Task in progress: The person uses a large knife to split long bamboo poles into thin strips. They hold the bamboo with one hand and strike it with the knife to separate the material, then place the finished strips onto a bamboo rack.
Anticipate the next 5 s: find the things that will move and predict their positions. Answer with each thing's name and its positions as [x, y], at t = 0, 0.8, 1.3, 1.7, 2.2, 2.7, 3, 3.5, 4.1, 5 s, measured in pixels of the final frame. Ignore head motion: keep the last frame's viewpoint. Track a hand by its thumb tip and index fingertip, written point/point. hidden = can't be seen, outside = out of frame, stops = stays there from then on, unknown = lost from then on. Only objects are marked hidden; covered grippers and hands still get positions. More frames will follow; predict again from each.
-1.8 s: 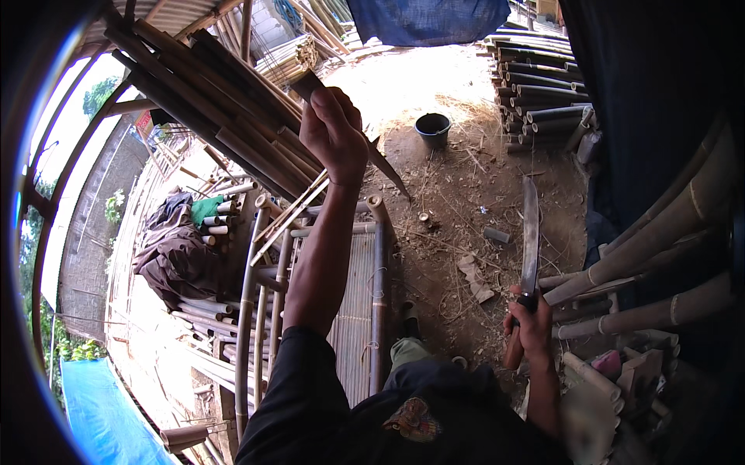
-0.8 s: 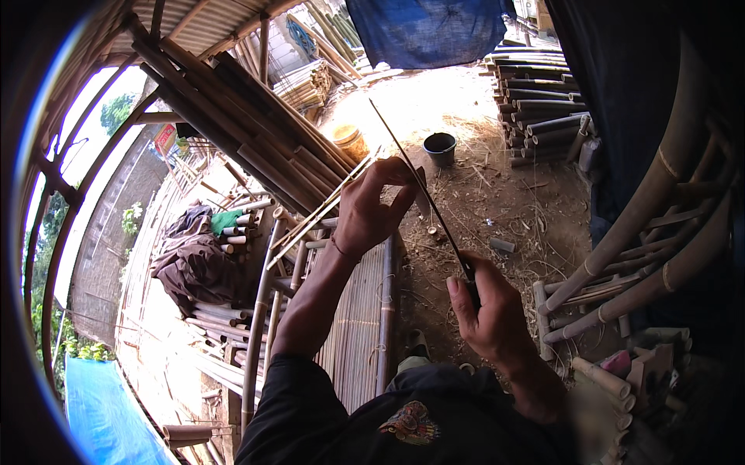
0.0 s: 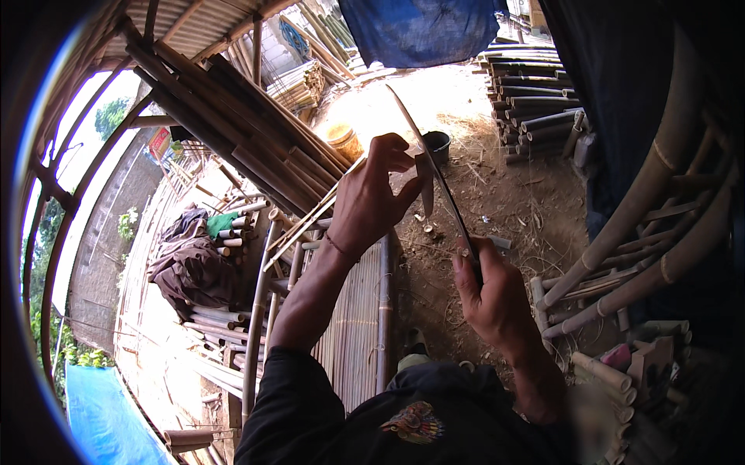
large knife with wooden handle: [445, 192] [459, 165] [479, 150] [468, 134] [442, 144] [392, 109] [398, 169] [379, 194] [349, 203] [441, 219]
long bamboo strip: [425, 184] [436, 163] [446, 147] [435, 145] [411, 128] [372, 116] [345, 102] [328, 102] [311, 135] [421, 140]
thin split-off bamboo strip: hidden hidden hidden hidden hidden hidden hidden [315, 103] [298, 144] [411, 134]
left hand: [413, 182]/[401, 153] [554, 71]/[533, 50] [407, 119]/[403, 93] [439, 146]/[436, 148] [425, 78]/[420, 56] [377, 48]/[371, 47] [346, 53]/[334, 45] [315, 79]/[316, 76] [288, 111]/[282, 123] [423, 138]/[420, 137]
right hand: [458, 261]/[465, 248] [462, 206]/[468, 208] [482, 194]/[493, 199] [479, 179]/[497, 179] [438, 164]/[452, 173] [396, 137]/[412, 140] [397, 180]/[410, 186] [371, 205]/[387, 200] [347, 232]/[361, 229] [434, 231]/[447, 235]

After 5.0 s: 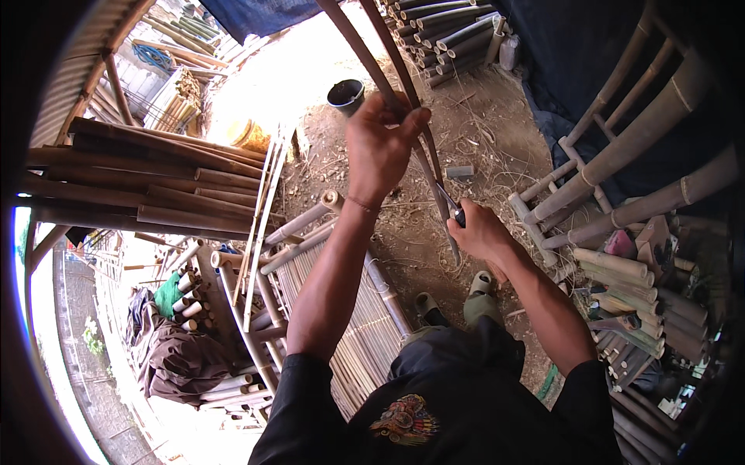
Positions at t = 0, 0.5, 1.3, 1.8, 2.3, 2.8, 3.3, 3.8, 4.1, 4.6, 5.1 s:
large knife with wooden handle: [449, 201] [452, 209] [441, 227] [440, 246] [442, 255] [478, 262] [413, 101] [338, 253] [354, 256] [285, 267] [530, 188]
long bamboo strip: [417, 110] [406, 108] [384, 132] [392, 174] [397, 189] [337, 241] [205, 228] [354, 287] [363, 291] [263, 260] [387, 131]
thin split-off bamboo strip: [396, 105] [380, 117] [353, 165] [304, 245] [324, 266] [323, 292] [211, 206] [360, 276] [332, 360] stops
left hand: [422, 106]/[410, 105] [402, 82]/[400, 88] [426, 172]/[416, 168] [399, 175]/[394, 186] [381, 178]/[383, 187] [192, 201]/[184, 194] [173, 201]/[175, 190] [341, 329]/[334, 329] [329, 386]/[323, 392] [216, 140]/[215, 156] [256, 42]/[286, 66]
right hand: [450, 221]/[463, 218] [458, 224]/[469, 218] [448, 241]/[456, 238] [445, 261]/[453, 261] [451, 263]/[455, 265] [482, 275]/[485, 277] [420, 143]/[403, 127] [343, 271]/[337, 267] [354, 279]/[353, 274] [275, 278]/[269, 281] [535, 218]/[534, 220]

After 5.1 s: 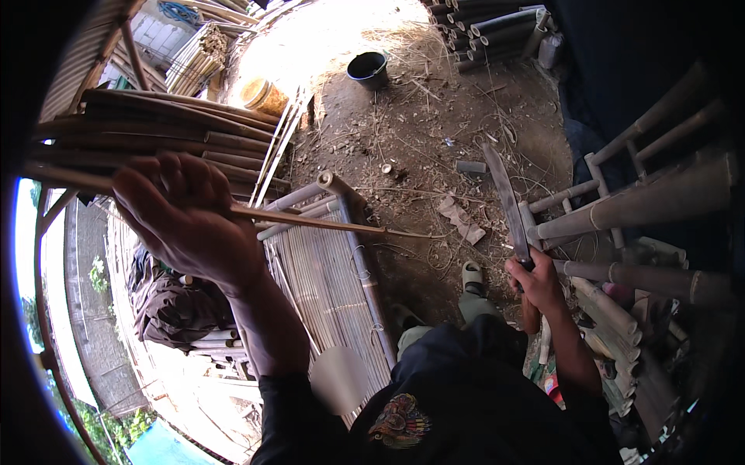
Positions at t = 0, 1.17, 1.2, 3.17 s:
large knife with wooden handle: [514, 227] [448, 205] [446, 205] [426, 195]
long bamboo strip: [262, 215] [446, 181] [446, 181] [339, 321]
left hand: [114, 182]/[156, 171] [407, 187]/[420, 193] [407, 186]/[420, 192] [305, 354]/[320, 337]
right hand: [509, 263]/[510, 263] [453, 226]/[460, 228] [460, 227]/[466, 230] [399, 200]/[396, 210]

